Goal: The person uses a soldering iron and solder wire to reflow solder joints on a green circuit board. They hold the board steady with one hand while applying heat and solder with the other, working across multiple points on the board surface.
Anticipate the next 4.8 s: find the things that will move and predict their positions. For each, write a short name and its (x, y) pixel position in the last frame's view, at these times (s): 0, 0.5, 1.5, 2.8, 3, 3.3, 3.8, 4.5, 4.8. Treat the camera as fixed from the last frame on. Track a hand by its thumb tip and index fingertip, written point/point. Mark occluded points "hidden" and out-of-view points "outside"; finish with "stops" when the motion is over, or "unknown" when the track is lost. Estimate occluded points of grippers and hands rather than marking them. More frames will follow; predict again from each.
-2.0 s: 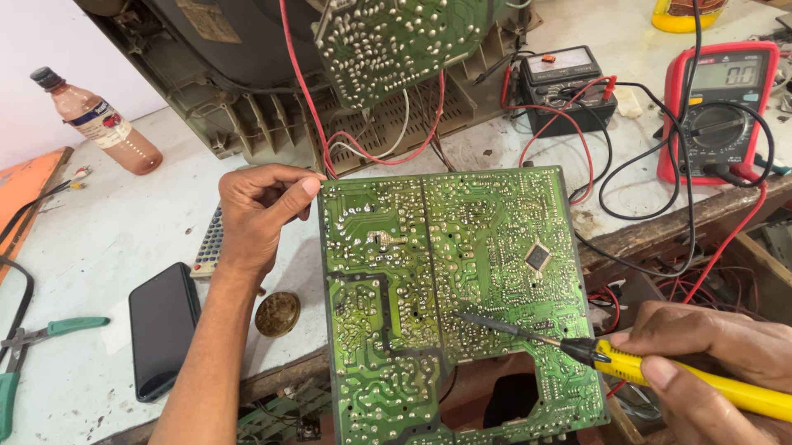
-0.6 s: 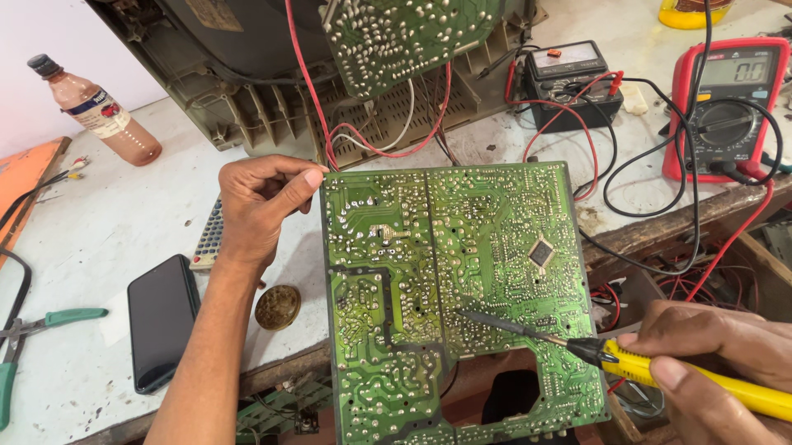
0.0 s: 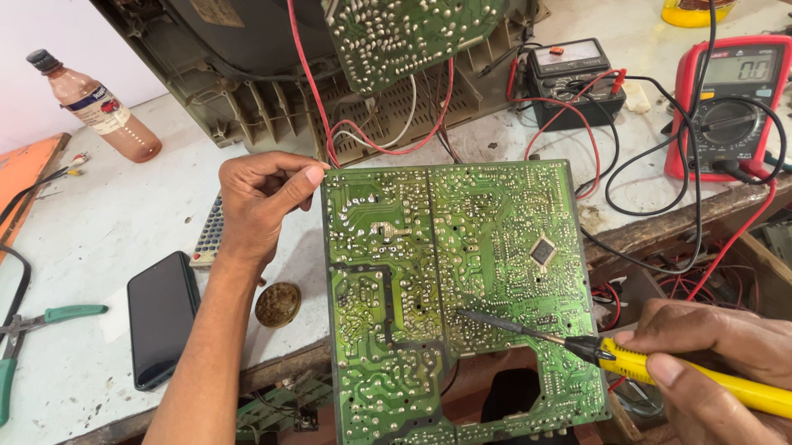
yellow soldering iron: (631, 363) (645, 366) (633, 374) (632, 375) (631, 375) (636, 376) (648, 374) (639, 366) (639, 367)
right hand: (664, 353)/(637, 343) (684, 365)/(658, 349) (666, 369)/(641, 355) (666, 371)/(641, 356) (664, 370)/(641, 357) (669, 372)/(644, 356) (689, 370)/(663, 355) (672, 358)/(647, 348) (673, 359)/(648, 348)

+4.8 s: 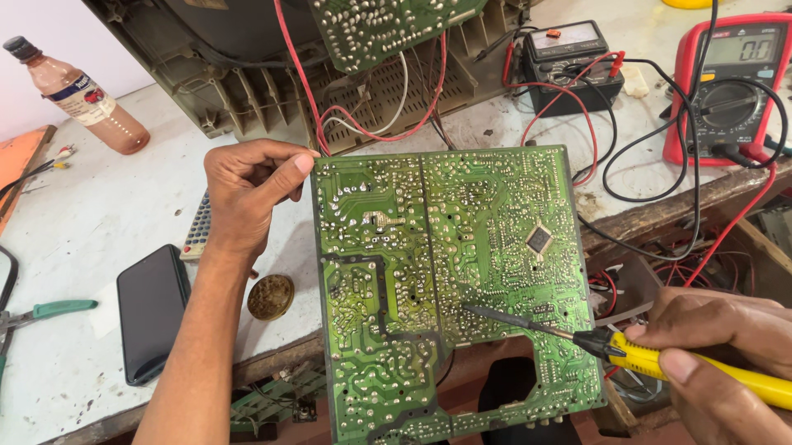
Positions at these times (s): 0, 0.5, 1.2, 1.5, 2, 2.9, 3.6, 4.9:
yellow soldering iron: (639, 358) (637, 358) (638, 358) (638, 357) (661, 356) (645, 361) (664, 359) (664, 358)
right hand: (673, 349)/(648, 339) (674, 349)/(647, 338) (680, 351)/(651, 338) (677, 349)/(652, 334) (701, 355)/(677, 334) (680, 355)/(655, 339) (700, 355)/(675, 335) (697, 354)/(673, 332)

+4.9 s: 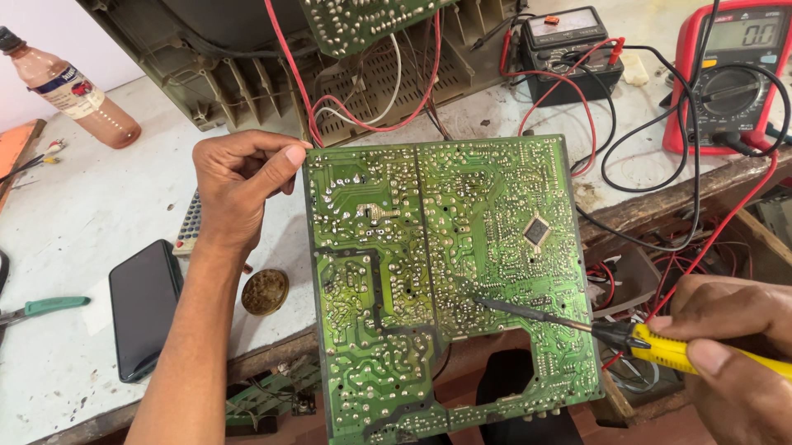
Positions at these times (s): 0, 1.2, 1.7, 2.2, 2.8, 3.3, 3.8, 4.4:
yellow soldering iron: (662, 351) (648, 353) (655, 354) (649, 357) (655, 359) (652, 361) (641, 360) (641, 360)
right hand: (695, 347)/(670, 325) (687, 344)/(658, 331) (692, 345)/(668, 332) (686, 350)/(656, 335) (686, 350)/(664, 335) (681, 350)/(660, 337) (671, 349)/(653, 338) (671, 355)/(653, 340)

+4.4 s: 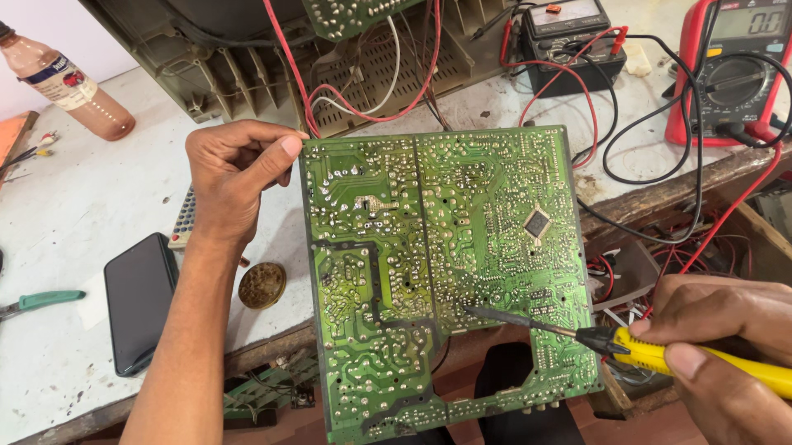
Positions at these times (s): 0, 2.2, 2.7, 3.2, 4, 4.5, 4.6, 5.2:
yellow soldering iron: (642, 354) hidden (749, 347) (707, 348) (577, 367) (596, 351) (604, 343) (627, 386)
green spool of solder wire: hidden (253, 259) (289, 337) (338, 444) (439, 395) (444, 410) (431, 413) outside
left hand: (296, 143)/(298, 140) (241, 238)/(218, 223) (11, 378)/outside outside/(344, 433) outside/(441, 341) (481, 433)/(451, 367) (461, 430)/(443, 380) outside

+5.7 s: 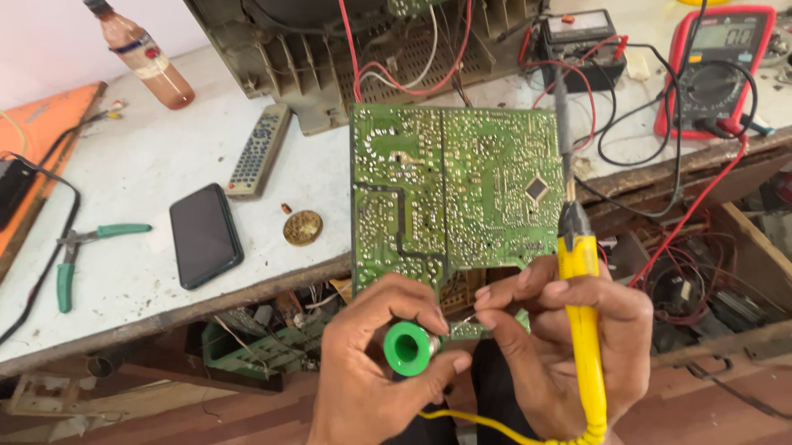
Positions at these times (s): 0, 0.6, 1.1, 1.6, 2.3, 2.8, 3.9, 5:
yellow soldering iron: (578, 263) (588, 308) (700, 304) (681, 307) (665, 307) (663, 322) (620, 325) (612, 320)
green spool of solder wire: (410, 347) (368, 354) (284, 215) (291, 207) (259, 217) (258, 225) (436, 254) (441, 255)
left hand: (463, 358)/(438, 332) (415, 340)/(403, 330) (292, 211)/(273, 174) (293, 207)/(281, 168) (269, 222)/(259, 178) (272, 218)/(250, 188) (444, 248)/(446, 217) (446, 248)/(452, 210)
right hand: (485, 312)/(561, 291) (504, 353)/(571, 326) (728, 329)/(727, 273) (702, 326)/(700, 285) (701, 321)/(674, 289) (699, 337)/(676, 311) (651, 321)/(618, 304) (642, 311)/(606, 298)

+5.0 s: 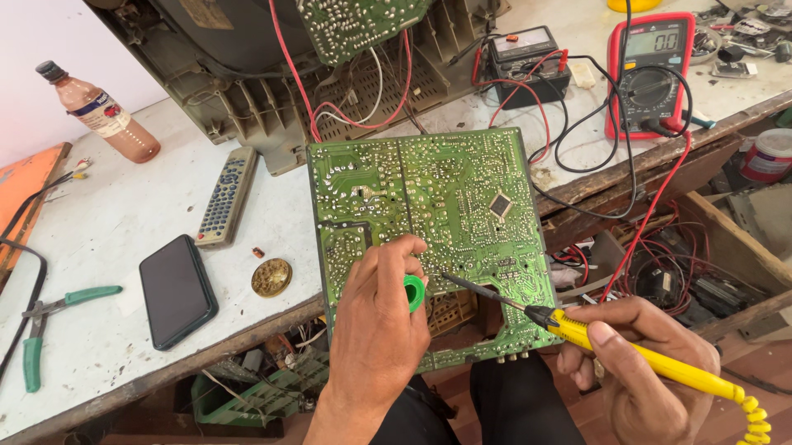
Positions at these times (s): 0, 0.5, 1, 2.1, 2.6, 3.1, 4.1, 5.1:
right hand: (610, 325)/(577, 315) (606, 325)/(576, 316) (606, 329)/(577, 317) (606, 325)/(577, 315) (609, 324)/(578, 315) (593, 329)/(573, 320) (572, 347)/(562, 327) (582, 343)/(568, 322)

